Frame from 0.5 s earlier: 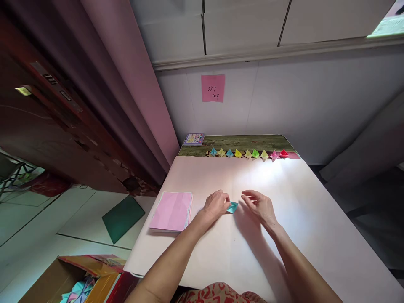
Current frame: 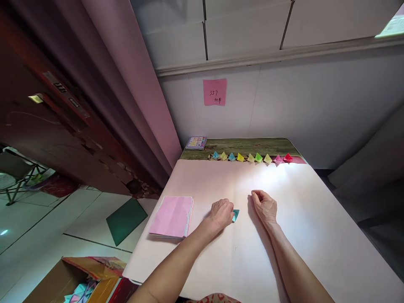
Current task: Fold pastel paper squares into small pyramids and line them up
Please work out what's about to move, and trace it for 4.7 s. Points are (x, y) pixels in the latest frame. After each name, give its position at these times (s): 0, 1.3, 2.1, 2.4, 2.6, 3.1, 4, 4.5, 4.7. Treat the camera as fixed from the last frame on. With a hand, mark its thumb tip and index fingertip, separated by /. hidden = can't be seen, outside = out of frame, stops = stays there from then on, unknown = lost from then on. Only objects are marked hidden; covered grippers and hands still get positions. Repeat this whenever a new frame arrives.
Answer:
light blue paper pyramid: (235, 215) (208, 158) stops
left hand: (231, 214)/(232, 216) (272, 232)/(272, 223) (298, 302)/(303, 294) (290, 273)/(293, 266) outside (293, 297)/(296, 290) (186, 240)/(181, 221) (174, 226)/(176, 225) (178, 225)/(176, 224)

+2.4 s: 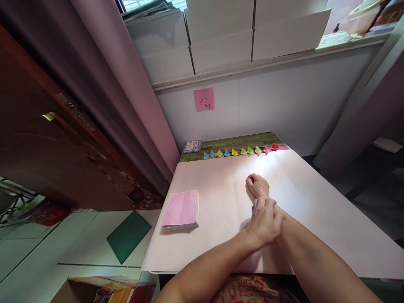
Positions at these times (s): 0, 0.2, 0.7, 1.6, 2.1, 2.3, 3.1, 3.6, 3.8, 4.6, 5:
pink origami paper square: (181, 208) (181, 208) (181, 208) (181, 208) (185, 208) (185, 206) (180, 204) (183, 203) (180, 202) (235, 186) (234, 188)
left hand: (284, 223)/(286, 218) (295, 246)/(296, 239) (289, 238)/(290, 233) (197, 226)/(189, 210) (184, 214)/(185, 214) (188, 212)/(186, 213) (186, 204)/(187, 208) (188, 203)/(187, 209) (186, 203)/(184, 213) (225, 196)/(213, 184) (213, 185)/(224, 184)
right hand: (249, 179)/(248, 181) (249, 179)/(248, 181) (248, 180)/(248, 181) (226, 191)/(227, 195) (228, 193)/(229, 197) (228, 193)/(229, 198) (227, 194)/(228, 198) (227, 194)/(228, 199) (227, 194)/(228, 198) (242, 181)/(238, 179) (241, 182)/(238, 180)

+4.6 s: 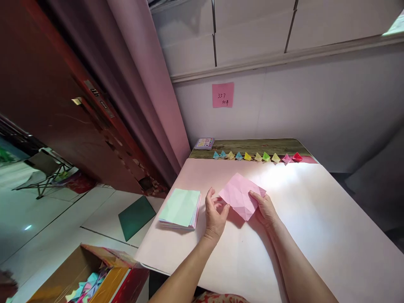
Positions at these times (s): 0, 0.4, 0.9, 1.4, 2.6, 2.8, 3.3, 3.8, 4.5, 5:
pink origami paper square: (242, 195) (240, 196) (238, 197) (231, 190) (228, 190) (229, 190) (231, 193) (231, 195) stops
left hand: (228, 205)/(217, 189) (218, 189)/(230, 190) (238, 208)/(236, 198) (230, 194)/(230, 198) (230, 194)/(236, 199) (236, 198)/(237, 199) (227, 193)/(230, 197) (223, 192)/(224, 198) (223, 192)/(225, 200) (227, 195)/(229, 193)
right hand: (250, 191)/(247, 188) (249, 192)/(246, 189) (244, 194)/(243, 193) (242, 194)/(240, 194) (242, 196)/(244, 195) (242, 196)/(244, 191) (241, 197)/(241, 202) (241, 199)/(241, 204) stops

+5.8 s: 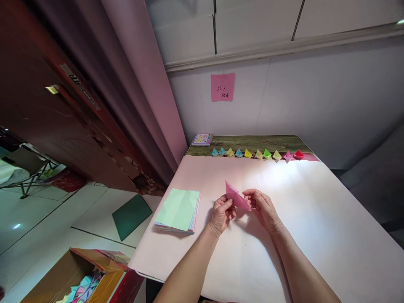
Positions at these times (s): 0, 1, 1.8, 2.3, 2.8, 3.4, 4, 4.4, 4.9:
pink origami paper square: (237, 197) (248, 215) (248, 209) (248, 214) (233, 196) stops
left hand: (234, 200)/(236, 199) (245, 210)/(243, 215) (240, 218)/(251, 206) (244, 214)/(245, 210) (234, 201)/(237, 211) (232, 199)/(235, 200) stops
right hand: (252, 194)/(244, 195) (246, 205)/(243, 202) (242, 209)/(242, 204) (248, 204)/(242, 200) (239, 200)/(241, 208) (240, 197)/(240, 203) (241, 200)/(239, 193) stops

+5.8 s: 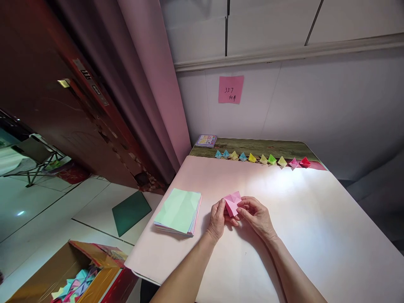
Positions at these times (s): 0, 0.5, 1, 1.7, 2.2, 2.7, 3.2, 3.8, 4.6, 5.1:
pink origami paper square: (233, 203) (232, 202) (236, 202) (245, 182) (234, 166) (241, 166) stops
left hand: (223, 200)/(235, 205) (230, 201)/(232, 202) (238, 208)/(238, 206) (244, 181)/(243, 184) (234, 166)/(234, 167) (240, 165)/(241, 166) (238, 162)/(236, 166) (237, 160)/(238, 165) (242, 166)/(240, 166) (241, 164)/(240, 167)
right hand: (239, 209)/(239, 207) (247, 202)/(246, 195) (244, 202)/(244, 209) (256, 194)/(254, 196) (260, 188)/(259, 192) (248, 165)/(247, 169) (248, 165)/(246, 169) (252, 163)/(249, 166) (250, 164)/(250, 168) (246, 167)/(248, 164)

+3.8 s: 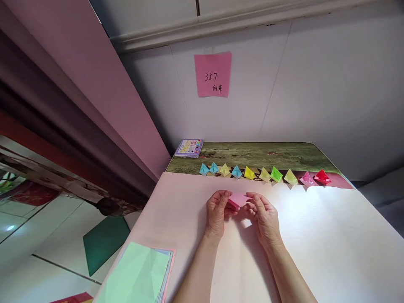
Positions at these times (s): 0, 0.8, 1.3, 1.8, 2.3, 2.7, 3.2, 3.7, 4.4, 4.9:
left hand: (229, 193)/(231, 195) (237, 200)/(234, 196) (236, 198)/(235, 197) (242, 203)/(240, 203) (234, 196)/(237, 201) (239, 200)/(236, 196) (238, 201)/(232, 195) (242, 201)/(238, 206) (242, 203)/(241, 203) (239, 200)/(236, 201)
right hand: (252, 195)/(247, 194) (250, 197)/(249, 198) (243, 201)/(246, 192) (244, 202)/(240, 197) (240, 205)/(237, 201) (244, 202)/(245, 191) (242, 203)/(240, 200) (243, 201)/(241, 202) stops

